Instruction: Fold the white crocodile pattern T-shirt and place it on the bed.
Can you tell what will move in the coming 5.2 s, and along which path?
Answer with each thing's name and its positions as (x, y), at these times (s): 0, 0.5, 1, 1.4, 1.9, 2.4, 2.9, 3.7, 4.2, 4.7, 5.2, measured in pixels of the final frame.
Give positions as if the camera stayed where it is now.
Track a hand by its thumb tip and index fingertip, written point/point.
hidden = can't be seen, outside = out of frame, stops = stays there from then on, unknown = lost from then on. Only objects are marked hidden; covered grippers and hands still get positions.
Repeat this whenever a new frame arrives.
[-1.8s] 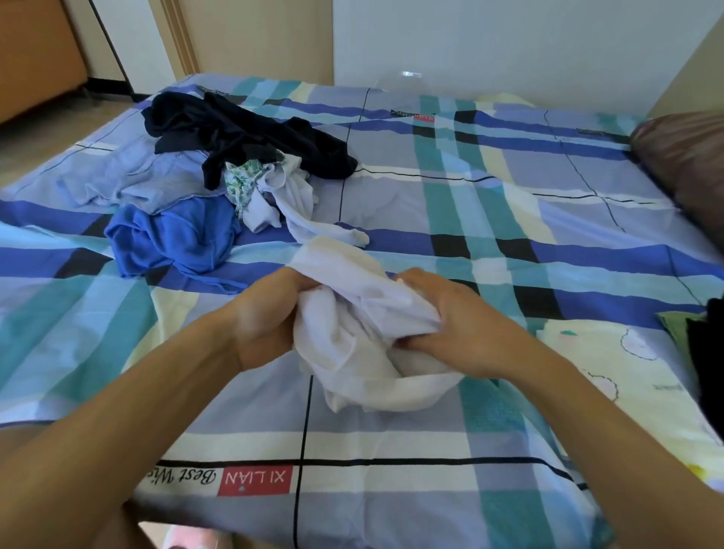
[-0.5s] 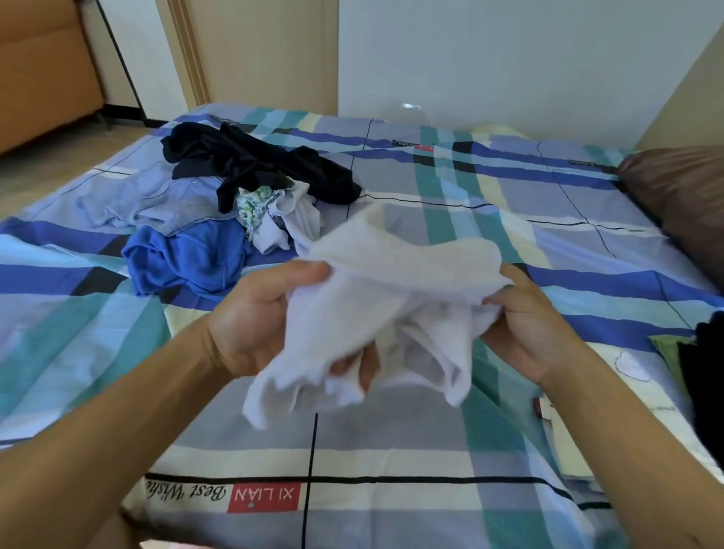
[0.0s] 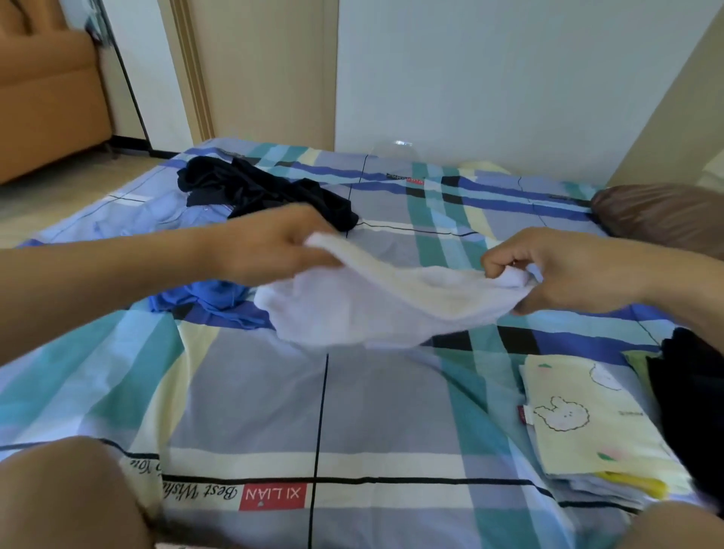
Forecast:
white crocodile T-shirt: (385, 303) (396, 309) (384, 175) (369, 336) (358, 393) (354, 404) (356, 396) (362, 403) (362, 392) (362, 395) (371, 405)
left hand: (350, 258)/(336, 277) (332, 245)/(346, 234) (295, 48)/(276, 22) (254, 372)/(264, 368) (288, 448)/(293, 440) (283, 292)/(276, 275) (258, 279)/(246, 286) (329, 304)/(313, 306) (297, 475)/(306, 463) (238, 457)/(254, 456) (331, 456)/(330, 442)
right hand: (504, 314)/(509, 303) (545, 230)/(507, 202) (537, 110)/(580, 108) (470, 411)/(488, 408) (406, 477)/(416, 450) (437, 316)/(450, 301) (468, 315)/(470, 317) (467, 303)/(481, 293) (417, 484)/(416, 464) (472, 477)/(462, 473) (455, 378)/(469, 364)

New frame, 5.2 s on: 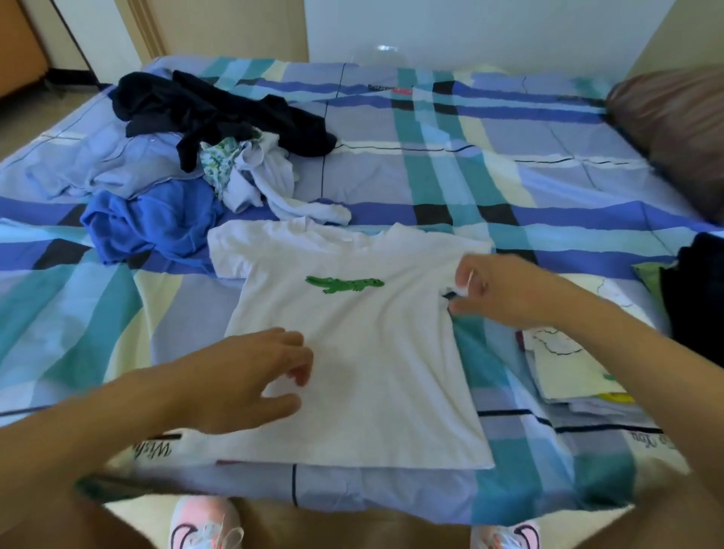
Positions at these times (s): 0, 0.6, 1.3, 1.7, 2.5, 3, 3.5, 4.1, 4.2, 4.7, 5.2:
white crocodile T-shirt: (351, 345) (330, 335) (347, 354) (337, 350) (323, 347) (348, 348) (354, 345) (345, 348) (339, 382) (350, 390) (348, 369)
left hand: (309, 402)/(308, 388) (467, 326)/(440, 276) (356, 293)/(349, 280) (232, 263)/(200, 296) (246, 247)/(248, 212) (324, 264)/(333, 228) (314, 234)/(303, 234) (284, 275)/(297, 261) (279, 331)/(288, 317) (283, 394)/(276, 385) (288, 295)/(287, 282)
right hand: (446, 308)/(461, 292) (460, 285)/(457, 253) (405, 262)/(399, 224) (399, 285)/(398, 250) (268, 289)/(280, 249) (387, 276)/(398, 239) (402, 251)/(406, 239) (410, 283)/(406, 265) (416, 338)/(414, 323) (419, 418)/(431, 404) (406, 306)/(429, 318)

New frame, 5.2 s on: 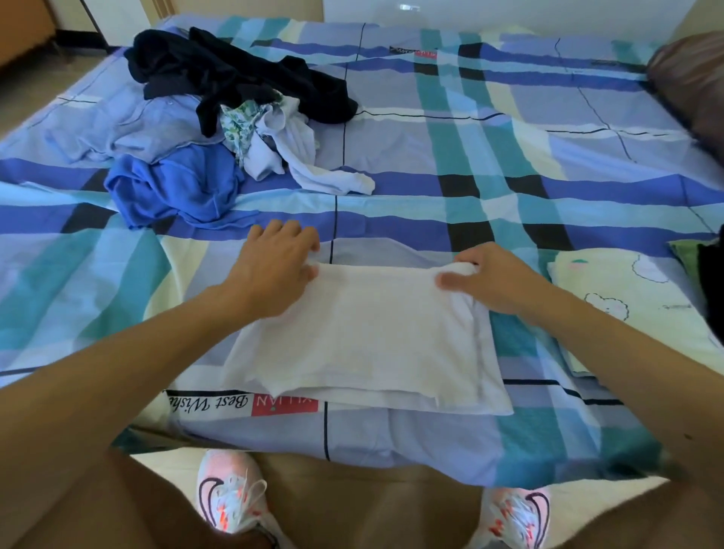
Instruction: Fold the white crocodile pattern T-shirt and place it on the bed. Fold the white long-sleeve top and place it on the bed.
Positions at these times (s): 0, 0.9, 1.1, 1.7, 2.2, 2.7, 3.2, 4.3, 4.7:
white crocodile T-shirt: (373, 337) (325, 334) (312, 324) (302, 341) (292, 322) (341, 321) outside (668, 145) (668, 145)
left hand: (314, 263)/(313, 250) (366, 269)/(375, 277) (285, 307)/(322, 284) (328, 316)/(340, 284) (309, 347)/(288, 264) (318, 330)/(315, 264) (626, 304)/(592, 219) (559, 261)/(527, 210) (367, 199)/(355, 196)
right hand: (434, 276)/(457, 289) (377, 284)/(348, 270) (351, 313)/(342, 294) (331, 333)/(329, 338) (335, 361)/(336, 294) (342, 331)/(343, 275) (678, 280)/(677, 218) (557, 232)/(572, 180) (405, 210)/(418, 146)

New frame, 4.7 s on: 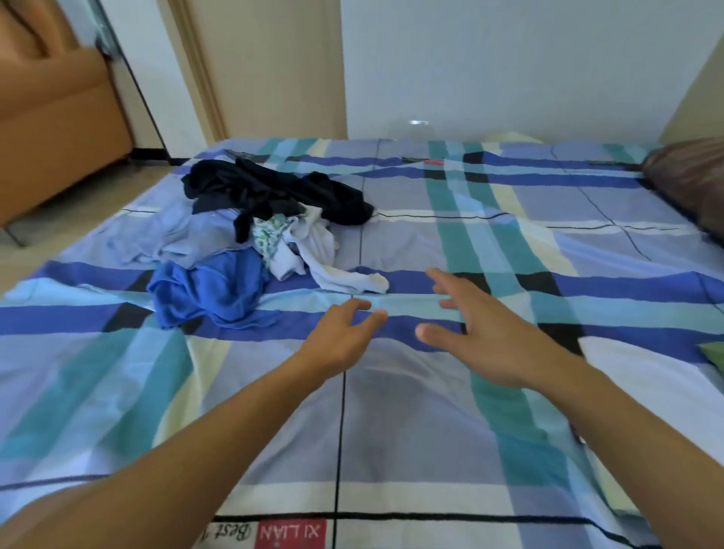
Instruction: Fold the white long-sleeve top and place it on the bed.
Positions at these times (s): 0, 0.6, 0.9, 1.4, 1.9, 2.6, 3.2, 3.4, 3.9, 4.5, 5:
white long-sleeve top: (311, 243) (319, 243) (369, 267) (392, 332) (428, 350) (398, 364) (426, 364) (423, 356) (404, 360) (451, 341) (432, 350)
left hand: (381, 307)/(371, 301) (361, 270)/(364, 284) (430, 310)/(430, 331) (376, 323)/(359, 325) (349, 287)/(349, 302) (341, 253)/(361, 287) (361, 314)/(344, 318) (331, 298)/(344, 301) (376, 284)/(397, 283) (397, 337)/(402, 345) (412, 306)/(439, 312)
right hand: (416, 327)/(427, 264) (436, 318)/(448, 268) (435, 268)/(421, 286) (425, 349)/(395, 343) (488, 310)/(467, 331) (445, 300)/(441, 298) (415, 298)/(457, 318) (437, 280)/(478, 305) (441, 308)/(438, 322) (469, 269)/(463, 257) (484, 306)/(462, 312)

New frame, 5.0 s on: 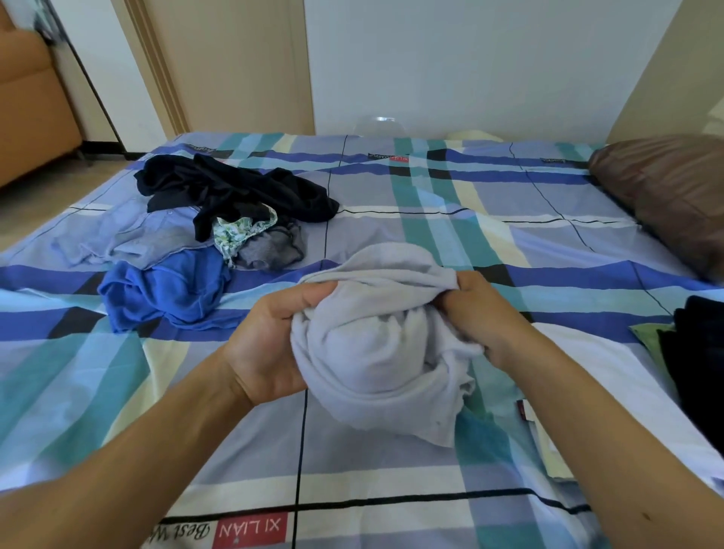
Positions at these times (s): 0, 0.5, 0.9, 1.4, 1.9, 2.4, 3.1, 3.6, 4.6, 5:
white long-sleeve top: (385, 340) (400, 336) (361, 312) (351, 310) (388, 325) (351, 343) (346, 332) (347, 320) (411, 247) (443, 303)
left hand: (353, 297)/(386, 302) (336, 283)/(398, 318) (306, 299)/(340, 291) (328, 266)/(372, 275) (349, 325)/(352, 320) (302, 270)/(339, 286) (310, 278)/(328, 275) (277, 235)/(292, 254) (341, 227)/(346, 252) (400, 235)/(374, 222)
right hand: (434, 296)/(415, 303) (433, 259)/(407, 255) (414, 284)/(408, 286) (365, 311)/(370, 281) (484, 235)/(476, 249) (458, 251)/(471, 248) (428, 253)/(403, 278) (409, 336)/(399, 259) (373, 182)/(440, 27) (417, 172)/(418, 150)

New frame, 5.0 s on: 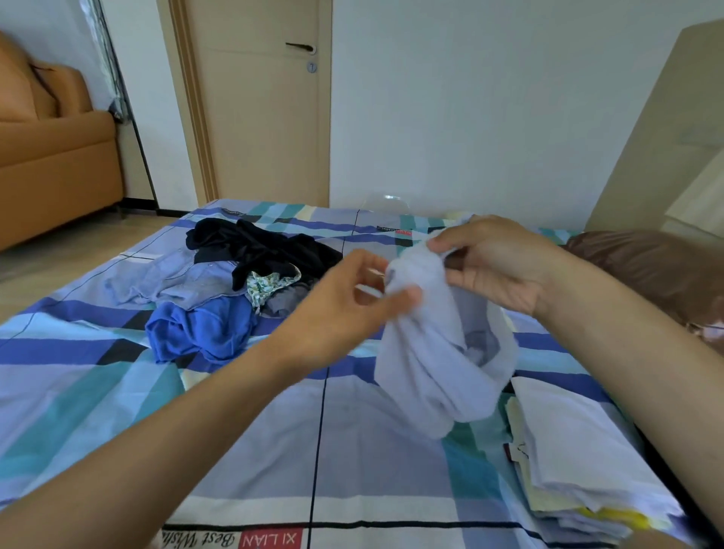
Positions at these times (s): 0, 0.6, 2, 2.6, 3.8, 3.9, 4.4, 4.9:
white long-sleeve top: (441, 340) (350, 345) (370, 365) (360, 319) (360, 355) (360, 368) (374, 416) (372, 424)
left hand: (414, 291)/(395, 282) (363, 229)/(369, 240) (321, 267)/(274, 296) (300, 210)/(313, 218) (391, 216)/(375, 243) (402, 235)/(361, 266) (367, 332)/(373, 345) (360, 353)/(379, 356)
right hand: (425, 251)/(426, 238) (369, 334)/(360, 323) (383, 264)/(394, 289) (445, 324)/(437, 303) (391, 318)/(390, 307) (405, 323)/(415, 319) (407, 352)/(414, 342) (404, 370)/(413, 368)

